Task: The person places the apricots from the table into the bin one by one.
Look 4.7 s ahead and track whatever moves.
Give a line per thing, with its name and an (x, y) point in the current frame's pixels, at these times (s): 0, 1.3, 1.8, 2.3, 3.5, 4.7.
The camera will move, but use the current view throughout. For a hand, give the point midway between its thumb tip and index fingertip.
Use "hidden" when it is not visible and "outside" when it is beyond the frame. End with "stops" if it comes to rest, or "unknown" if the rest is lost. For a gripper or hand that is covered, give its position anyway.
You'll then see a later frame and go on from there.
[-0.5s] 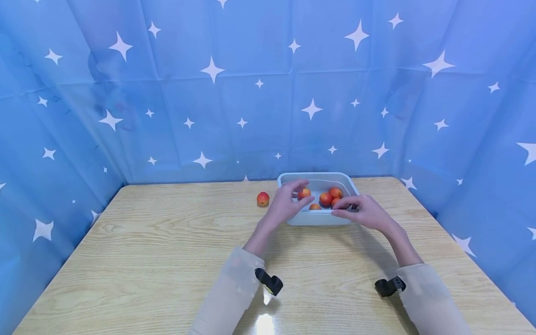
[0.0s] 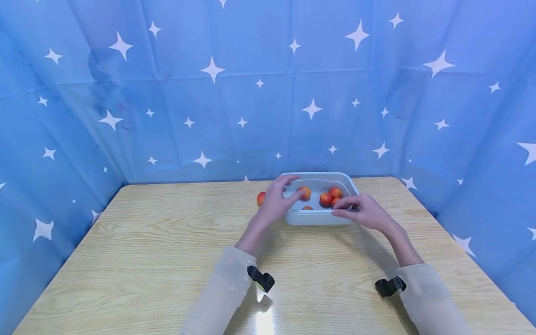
red-orange apricot: (262, 199) (262, 199) (263, 198) (262, 199) (269, 187) (296, 186)
left hand: (309, 184) (272, 189) (272, 195) (272, 198) (279, 185) (305, 186)

